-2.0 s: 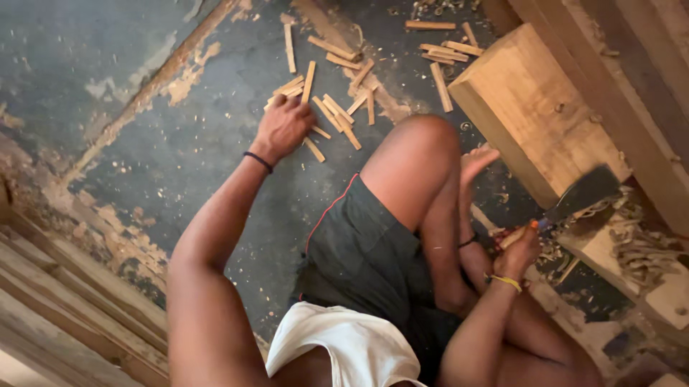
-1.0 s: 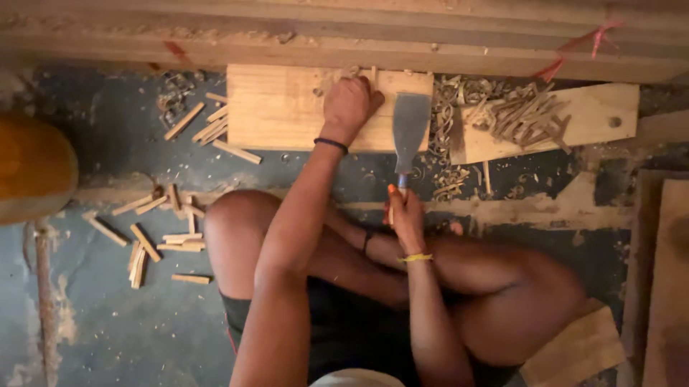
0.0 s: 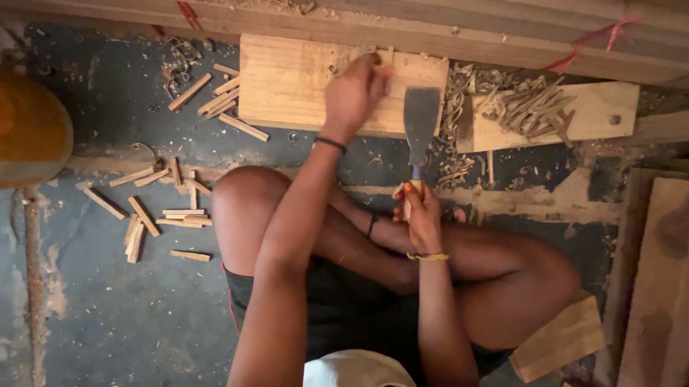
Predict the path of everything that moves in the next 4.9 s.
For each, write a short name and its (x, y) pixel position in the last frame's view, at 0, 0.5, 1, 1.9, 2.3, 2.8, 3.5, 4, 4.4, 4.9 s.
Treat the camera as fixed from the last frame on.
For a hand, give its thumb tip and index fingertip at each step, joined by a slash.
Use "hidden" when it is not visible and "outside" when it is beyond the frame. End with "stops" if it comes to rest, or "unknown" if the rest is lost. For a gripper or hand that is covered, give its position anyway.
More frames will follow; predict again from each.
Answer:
wide-bladed chisel with wooden handle: (418, 157) (411, 159) (406, 154) (399, 151) (400, 141) (401, 110) (423, 154) (402, 156) (401, 154) (398, 126)
left hand: (393, 71)/(380, 66) (448, 169)/(433, 161) (443, 161)/(435, 156) (440, 148)/(419, 149) (441, 140)/(426, 141) (448, 104)/(440, 103) (462, 160)/(440, 154) (439, 151)/(429, 147) (438, 147)/(428, 143) (436, 114)/(431, 111)
right hand: (409, 185)/(405, 190) (421, 188)/(405, 199) (415, 183)/(399, 192) (400, 182)/(387, 195) (401, 173)/(389, 189) (400, 138)/(386, 155) (431, 184)/(412, 199) (412, 184)/(401, 200) (406, 183)/(393, 199) (400, 154)/(389, 172)

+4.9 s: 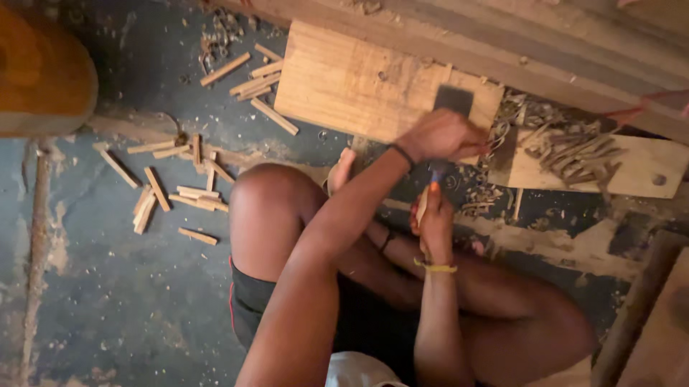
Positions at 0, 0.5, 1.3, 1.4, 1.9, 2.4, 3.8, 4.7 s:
wide-bladed chisel with wooden handle: (441, 156) (453, 141) (448, 186) (447, 189) (450, 192) (454, 195) (438, 182) (444, 141)
small thin wooden stick: (446, 77) (442, 86) (437, 99) (437, 99) (448, 91) stops
left hand: (486, 153)/(481, 147) (493, 137)/(483, 134) (431, 131)/(436, 104) (430, 131)/(435, 104) (432, 126)/(426, 102) (476, 168)/(478, 129) (482, 180)/(463, 174) (489, 138)/(469, 132)
right hand: (437, 184)/(421, 199) (450, 170)/(429, 183) (439, 212)/(431, 220) (439, 215)/(431, 222) (440, 219)/(431, 222) (458, 226)/(438, 228) (440, 214)/(420, 225) (440, 171)/(422, 186)

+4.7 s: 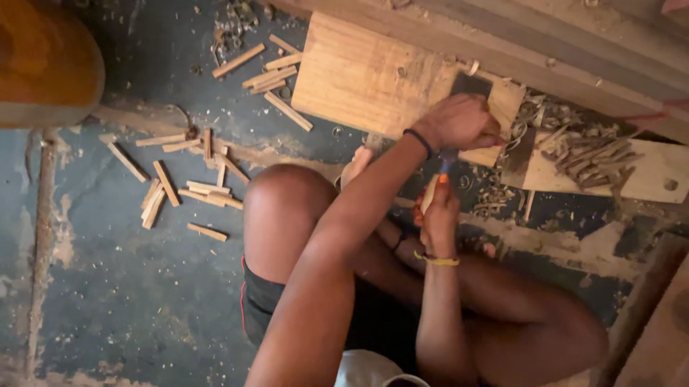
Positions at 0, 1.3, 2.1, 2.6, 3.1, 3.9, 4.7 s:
wide-bladed chisel with wooden handle: (452, 145) (490, 201) (476, 197) (468, 196) (462, 195) (447, 188) (448, 183)
small thin wooden stick: (473, 70) (473, 70) (462, 103) (457, 97) stops
left hand: (500, 145)/(479, 137) (461, 144)/(460, 122) (461, 147)/(461, 105) (446, 131)/(442, 101) (442, 126)/(444, 87) (494, 186)/(482, 177) (487, 172)/(482, 169)
right hand: (447, 176)/(428, 191) (489, 231)/(467, 238) (472, 225)/(453, 233) (468, 223)/(448, 231) (461, 224)/(443, 230) (450, 219)/(430, 224) (451, 213)/(431, 226)

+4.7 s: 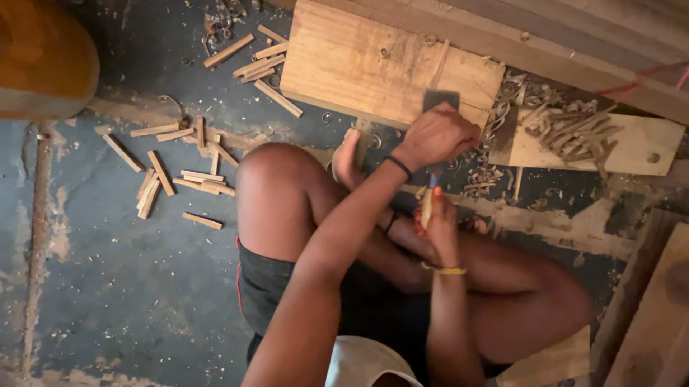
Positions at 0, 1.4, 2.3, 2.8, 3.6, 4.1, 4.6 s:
wide-bladed chisel with wooden handle: (436, 159) (434, 163) (432, 163) (435, 164) (433, 160) (435, 148) (437, 132)
left hand: (473, 145)/(468, 142) (476, 147)/(473, 144) (474, 149)/(468, 146) (478, 152)/(474, 146) (474, 144)/(470, 142) (469, 133)/(466, 133) (480, 115)/(475, 111)
right hand: (440, 189)/(422, 204) (437, 190)/(417, 203) (439, 194)/(420, 206) (441, 194)/(421, 205) (435, 188)/(415, 202) (433, 177)/(414, 194) (436, 159)/(417, 178)

